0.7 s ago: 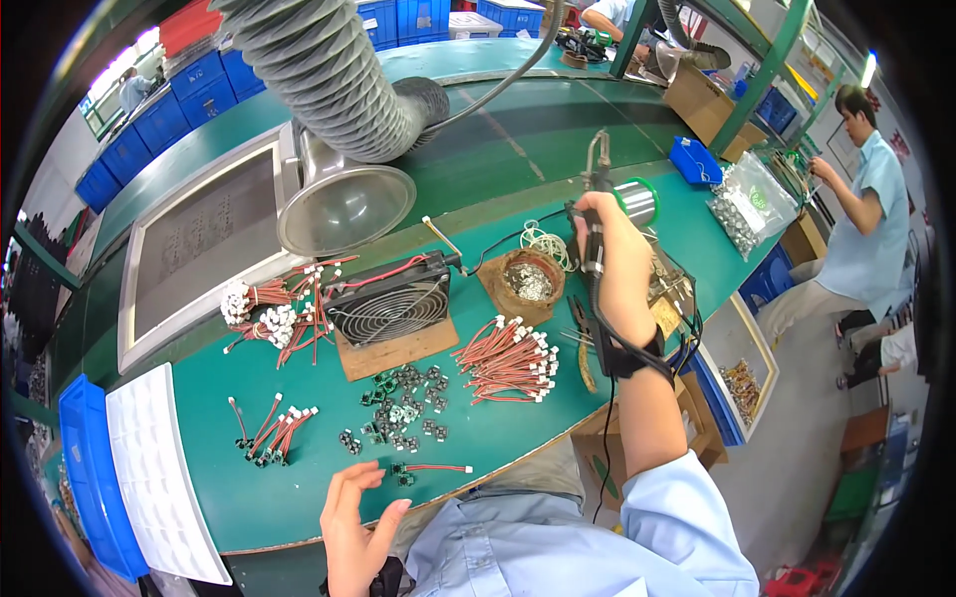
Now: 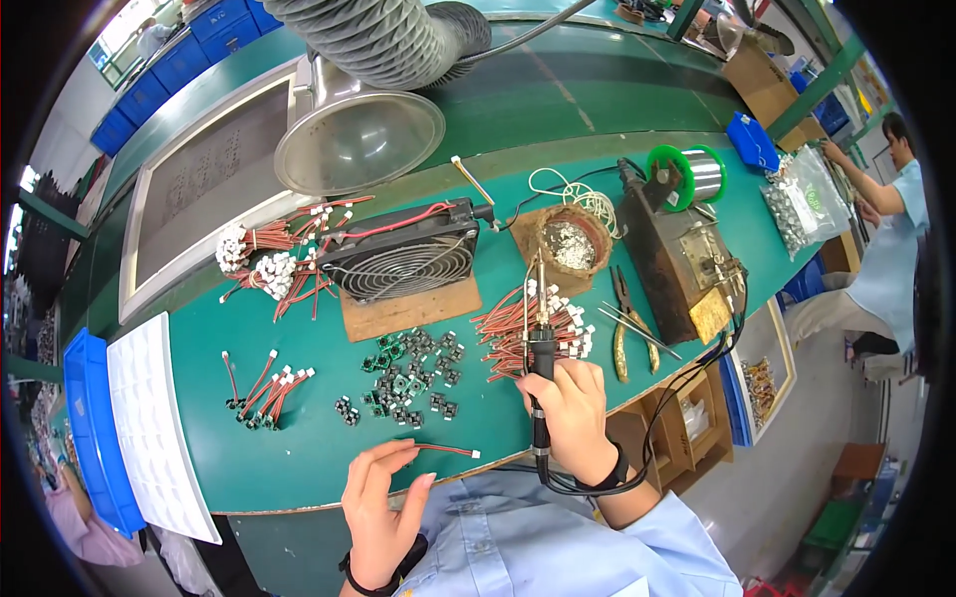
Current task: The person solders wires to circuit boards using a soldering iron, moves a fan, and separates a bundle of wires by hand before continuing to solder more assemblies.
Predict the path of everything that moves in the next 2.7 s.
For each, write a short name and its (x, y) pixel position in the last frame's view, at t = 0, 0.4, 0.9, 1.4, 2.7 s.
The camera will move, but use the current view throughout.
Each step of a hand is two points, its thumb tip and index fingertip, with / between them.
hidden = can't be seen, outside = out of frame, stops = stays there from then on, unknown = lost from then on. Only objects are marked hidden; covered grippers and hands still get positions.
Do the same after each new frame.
black soldering iron with solder feed tube: (541, 358) (544, 403) (515, 443) (546, 399) (497, 435)
small green circuit board with red lead and white plug: (409, 446) (409, 446) (409, 446) (409, 455) (449, 480)
loose red and black connector wire: hidden (491, 443) (479, 469) (521, 452) hidden
left hand: (429, 477)/(410, 454) (480, 463)/(468, 443) (472, 490)/(473, 481) (405, 463)/(390, 451) (432, 475)/(442, 462)
right hand: (532, 396)/(527, 384) (519, 454)/(524, 438) (505, 490)/(503, 478) (509, 458)/(535, 440) (470, 500)/(487, 487)

